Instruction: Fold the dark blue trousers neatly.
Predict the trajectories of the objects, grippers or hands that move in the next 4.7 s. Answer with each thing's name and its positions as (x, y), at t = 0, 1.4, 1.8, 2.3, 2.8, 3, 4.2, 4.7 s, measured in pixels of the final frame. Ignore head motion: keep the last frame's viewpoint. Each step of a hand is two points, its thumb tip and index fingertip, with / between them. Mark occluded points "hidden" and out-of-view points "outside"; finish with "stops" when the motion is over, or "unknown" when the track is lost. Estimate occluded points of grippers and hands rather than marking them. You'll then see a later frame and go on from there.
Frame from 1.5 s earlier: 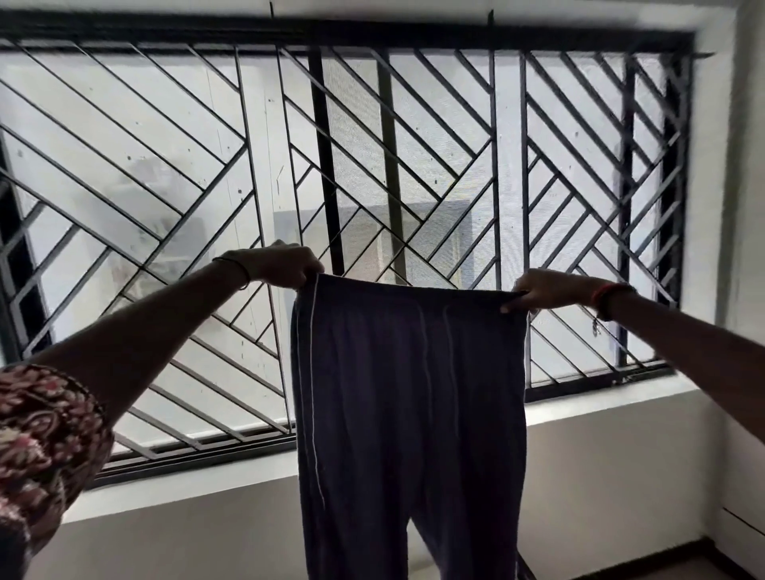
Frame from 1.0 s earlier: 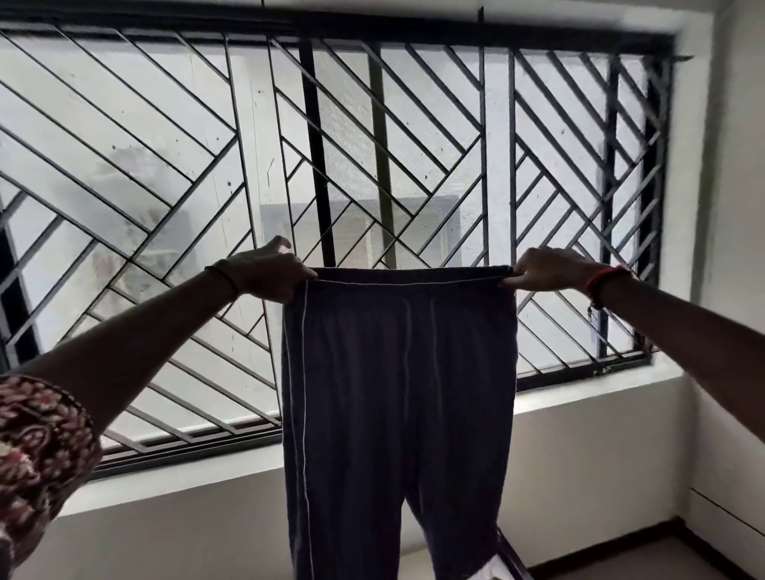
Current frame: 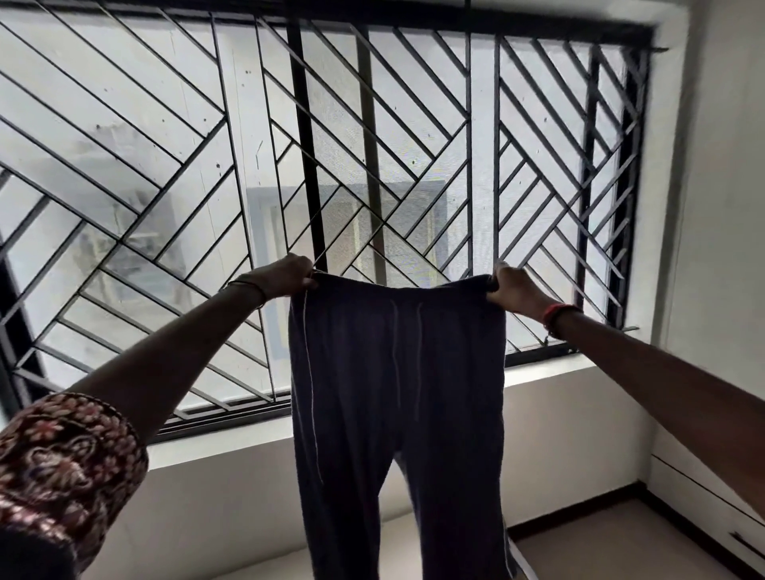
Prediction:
dark blue trousers with white piping: (400, 419) (396, 419) (395, 409) (395, 403) (398, 413) (399, 421) (384, 426) (386, 432)
left hand: (312, 283)/(298, 283) (303, 322)/(310, 315) (304, 302)/(294, 303) (301, 301)/(303, 309) (305, 300)/(315, 301) (303, 310)/(321, 310) (312, 310)/(302, 328) (339, 323)/(338, 335)
right hand: (490, 295)/(493, 283) (474, 320)/(464, 289) (476, 303)/(479, 298) (483, 293)/(486, 303) (486, 300)/(471, 302) (482, 307)/(469, 309) (460, 302)/(459, 313) (429, 320)/(432, 337)

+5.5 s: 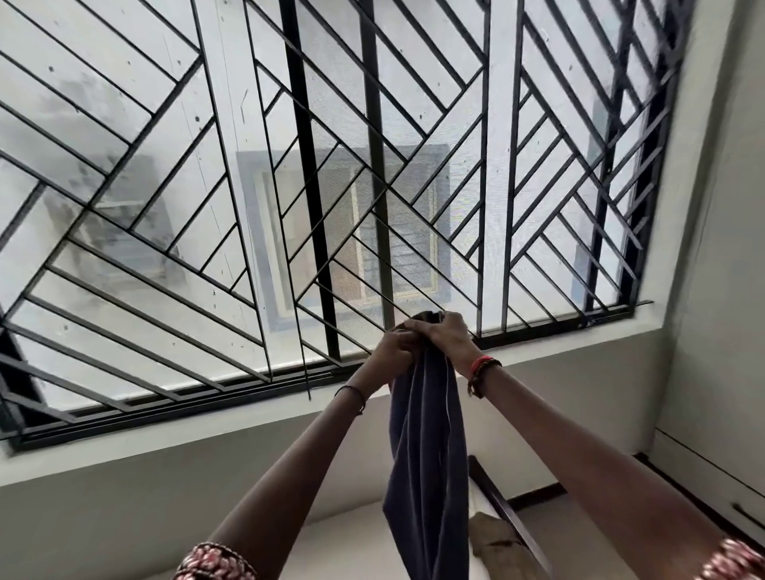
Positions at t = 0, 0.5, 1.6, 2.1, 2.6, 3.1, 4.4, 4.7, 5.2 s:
dark blue trousers with white piping: (428, 452) (438, 457) (401, 449) (430, 466) (409, 502) (397, 523) outside outside outside
left hand: (410, 356)/(421, 355) (415, 377)/(423, 322) (428, 349)/(405, 325) (373, 367)/(374, 358) (367, 389)/(370, 387) (365, 391)/(363, 391) outside outside outside
right hand: (403, 324)/(419, 334) (429, 325)/(421, 344) (438, 357)/(442, 341) (430, 364)/(423, 356) (436, 398)/(423, 384) (415, 400)/(414, 391) outside outside outside

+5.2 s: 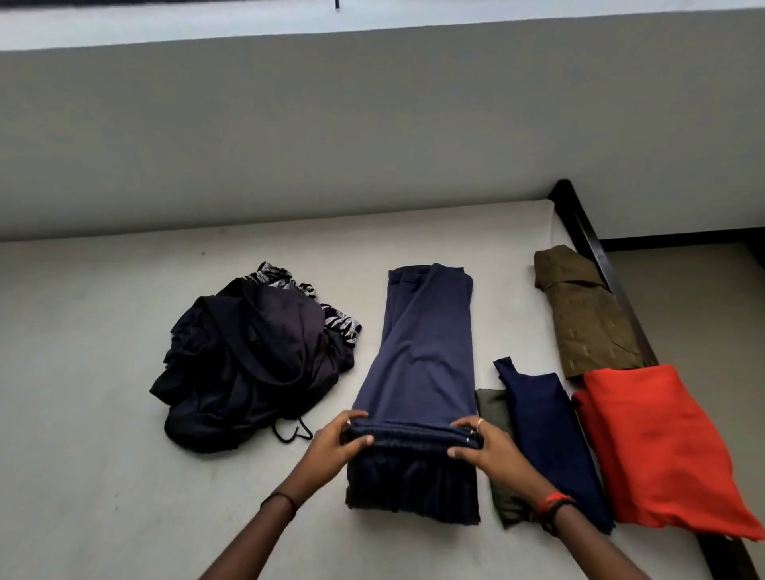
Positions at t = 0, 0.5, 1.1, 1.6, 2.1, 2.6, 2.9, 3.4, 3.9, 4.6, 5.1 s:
dark blue trousers with white piping: (418, 401) (417, 387) (417, 401) (419, 414) (419, 391) (423, 382) (422, 387) (415, 401) (415, 376) (412, 382) (446, 384)
left hand: (369, 443)/(369, 421) (377, 514)/(400, 467) (362, 523)/(377, 465) (362, 460)/(380, 456) (369, 373)/(357, 359) (366, 450)/(393, 401) (378, 439)/(390, 395) (374, 405)/(376, 400) (363, 361)/(357, 340) (413, 382)/(403, 380) (435, 376)/(439, 369)
right hand: (448, 457)/(450, 432) (426, 516)/(416, 456) (464, 553)/(439, 458) (462, 485)/(441, 475) (452, 381)/(459, 375) (458, 440)/(440, 399) (452, 452)/(440, 410) (457, 408)/(445, 386) (443, 337)/(444, 326) (415, 363)/(436, 358) (465, 368)/(457, 379)

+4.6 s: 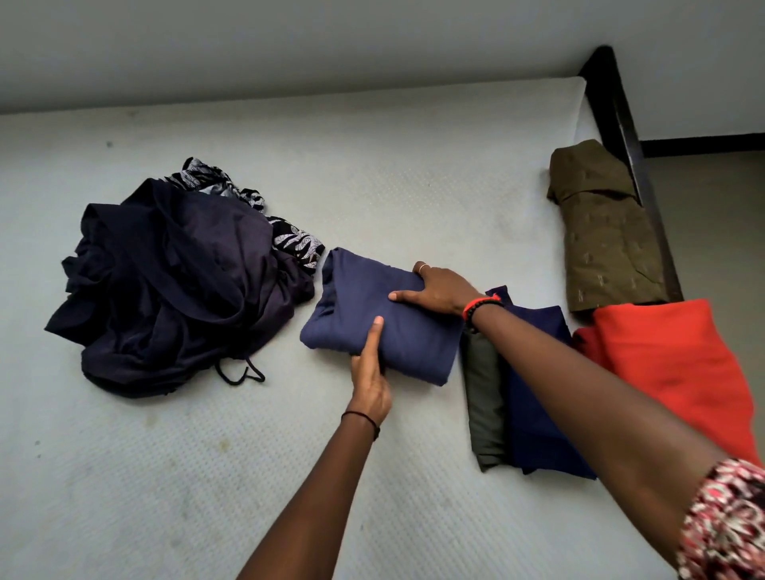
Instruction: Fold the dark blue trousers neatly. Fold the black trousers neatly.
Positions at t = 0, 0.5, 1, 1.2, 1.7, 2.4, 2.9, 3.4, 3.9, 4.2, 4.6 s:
dark blue trousers with white piping: (385, 316) (431, 321) (518, 216) (510, 221) (518, 217) (507, 216) stops
black trousers: (179, 289) (179, 289) (179, 289) (179, 289) (179, 289) (179, 289) (179, 289) (183, 284) (155, 282) (95, 316) (77, 279)
left hand: (384, 319)/(375, 314) (411, 315)/(418, 305) (504, 229)/(484, 204) (488, 239)/(462, 222) (499, 248)/(469, 244) (350, 371)/(360, 365) (184, 367)/(199, 364) (152, 332)/(166, 300) (172, 340)/(179, 316) (90, 357)/(136, 342) unknown
right hand: (389, 294)/(416, 288) (451, 303)/(440, 316) (528, 221)/(531, 218) (522, 232)/(539, 229) (541, 236)/(568, 220) (436, 373)/(438, 345) (269, 372)/(264, 374) (206, 333)/(220, 298) (168, 356)/(169, 351) (127, 343)/(125, 339) unknown

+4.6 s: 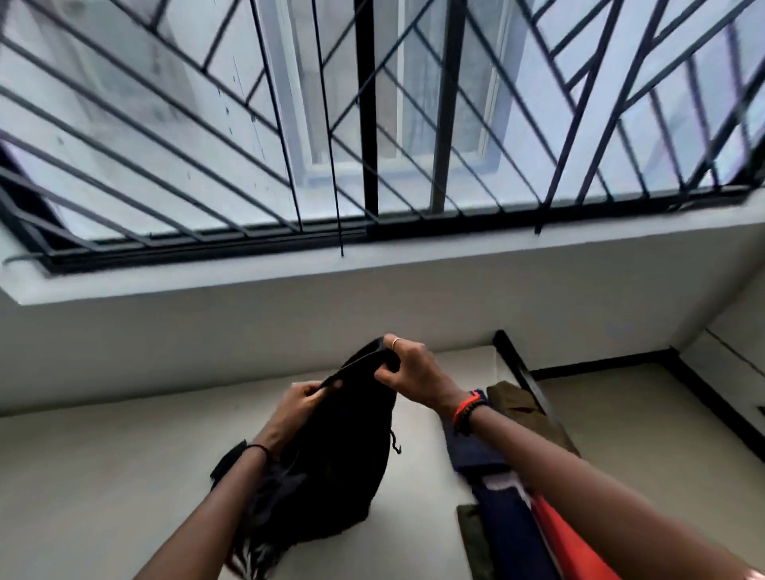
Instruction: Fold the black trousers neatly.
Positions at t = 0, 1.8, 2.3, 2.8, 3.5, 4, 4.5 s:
black trousers: (329, 460) (436, 190) (498, 205) (526, 235) (479, 245) (434, 253) (415, 271)
right hand: (382, 369)/(384, 364) (607, 68)/(612, 73) outside outside outside outside outside

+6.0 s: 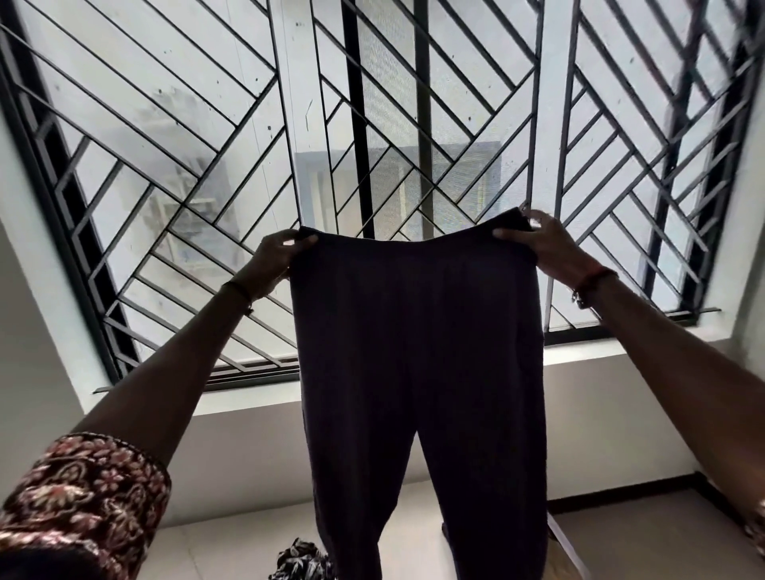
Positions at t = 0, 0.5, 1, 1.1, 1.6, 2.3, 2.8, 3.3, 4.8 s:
black trousers: (418, 395) (416, 368) (404, 381) (402, 375) (394, 378) (401, 386) (410, 387) (417, 386) (394, 377)
left hand: (316, 237)/(321, 237) (300, 221)/(317, 224) (334, 253)/(334, 261) (346, 253)/(345, 261) (306, 236)/(318, 249) (392, 250)/(390, 259) (378, 239)/(389, 249) (383, 287)/(382, 286) (407, 219)/(393, 217)
right hand: (494, 235)/(502, 216) (519, 217)/(504, 218) (463, 255)/(471, 265) (448, 254)/(455, 265) (469, 250)/(474, 238) (407, 253)/(411, 250) (405, 259)/(404, 258) (437, 257)/(433, 256) (422, 228)/(427, 228)

